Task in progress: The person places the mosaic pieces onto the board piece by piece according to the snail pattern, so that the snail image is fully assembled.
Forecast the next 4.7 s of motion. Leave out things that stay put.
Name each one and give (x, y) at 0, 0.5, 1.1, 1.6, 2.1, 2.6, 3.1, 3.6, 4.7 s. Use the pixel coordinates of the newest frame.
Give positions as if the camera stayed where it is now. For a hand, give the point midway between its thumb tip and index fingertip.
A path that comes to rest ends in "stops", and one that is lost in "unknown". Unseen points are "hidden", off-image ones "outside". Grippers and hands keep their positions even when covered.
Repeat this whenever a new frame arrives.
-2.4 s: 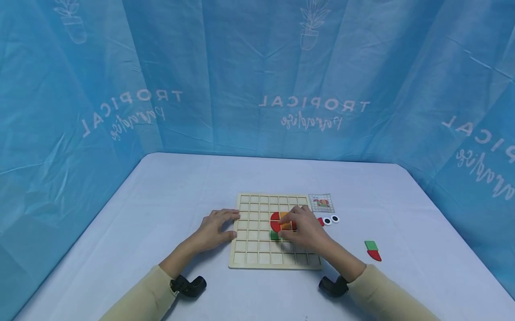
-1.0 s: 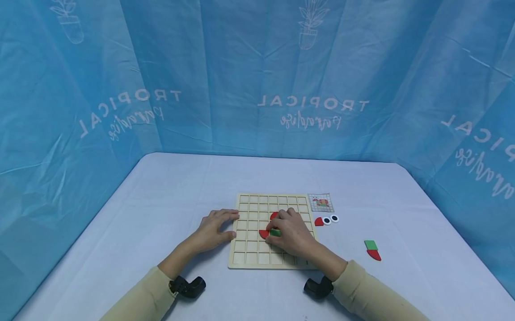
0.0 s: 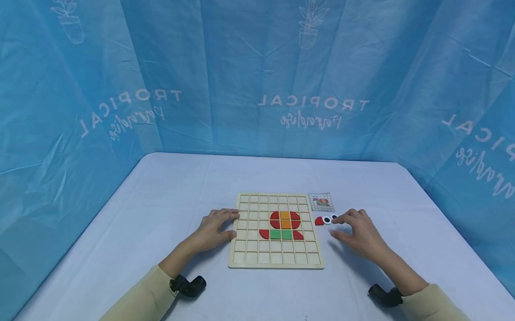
green square mosaic piece: (370, 244) (370, 244) (370, 244) (371, 244) (356, 233) (310, 222) (272, 220) (265, 221) (265, 224)
right hand: (325, 228) (359, 239) (370, 244) (364, 245) (348, 235) (304, 223) (266, 221) (259, 221) (261, 220)

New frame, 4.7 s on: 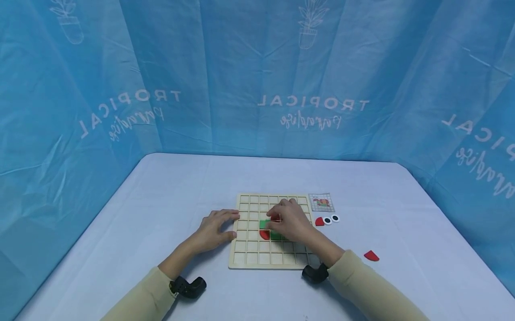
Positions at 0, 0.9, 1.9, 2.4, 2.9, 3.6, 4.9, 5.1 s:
red quarter-circle mosaic piece: (319, 222) (319, 222) (320, 223) (320, 225) (319, 224) (306, 215) (264, 211) (264, 211)
right hand: (261, 221) (314, 219) (316, 220) (313, 224) (310, 224) (296, 217) (256, 212) (256, 213)

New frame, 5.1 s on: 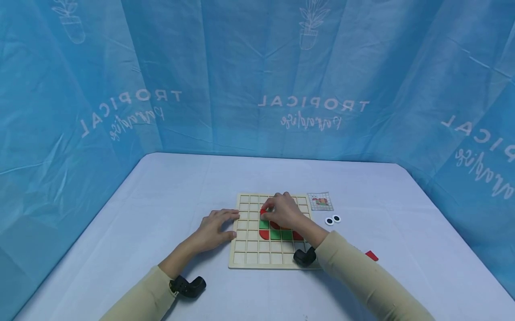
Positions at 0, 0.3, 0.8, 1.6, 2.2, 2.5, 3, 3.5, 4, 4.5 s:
red quarter-circle mosaic piece: (372, 255) (372, 255) (372, 255) (372, 255) (372, 255) (372, 255) (361, 251) (355, 250) (357, 249) (312, 221)
right hand: (256, 213) (256, 214) (260, 210) (339, 229) (370, 259) (371, 266) (356, 254) (345, 251) (350, 249) (307, 221)

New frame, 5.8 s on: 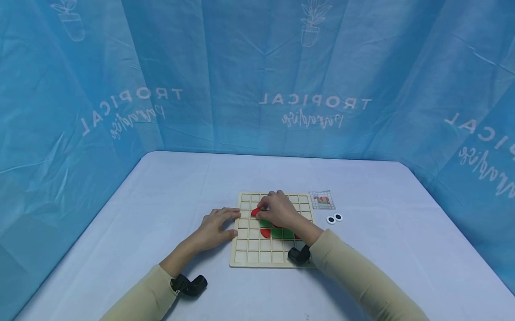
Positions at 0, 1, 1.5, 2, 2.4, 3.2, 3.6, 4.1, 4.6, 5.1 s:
round black-and-white eye piece: (339, 217) (339, 217) (339, 217) (339, 216) (338, 216) (337, 214) (306, 203) (273, 198) (264, 200) (264, 203)
right hand: (252, 212) (252, 210) (290, 200) (326, 211) (331, 216) (329, 215) (299, 205) (265, 200) (257, 201) (258, 204)

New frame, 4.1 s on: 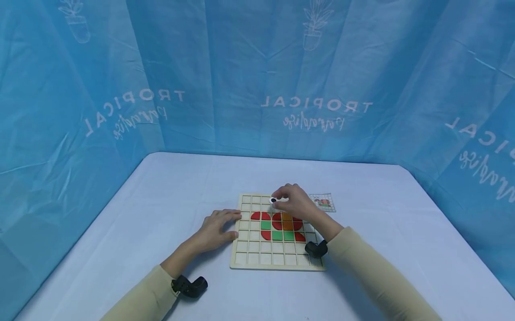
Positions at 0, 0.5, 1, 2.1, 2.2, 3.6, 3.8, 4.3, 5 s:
round black-and-white eye piece: (274, 200) (265, 202) (265, 205) stops
round black-and-white eye piece: (331, 221) (331, 221) (331, 221) hidden hidden (332, 222) (332, 222) (330, 221) (280, 204)
right hand: (266, 201) (258, 202) (259, 206) (260, 202) (264, 198) (324, 222) (324, 222) (323, 221) (273, 206)

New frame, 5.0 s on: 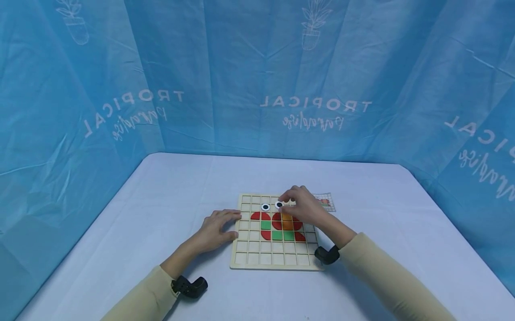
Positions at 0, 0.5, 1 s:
round black-and-white eye piece: (279, 204) (258, 200) hidden
right hand: (273, 206) (253, 201) unknown

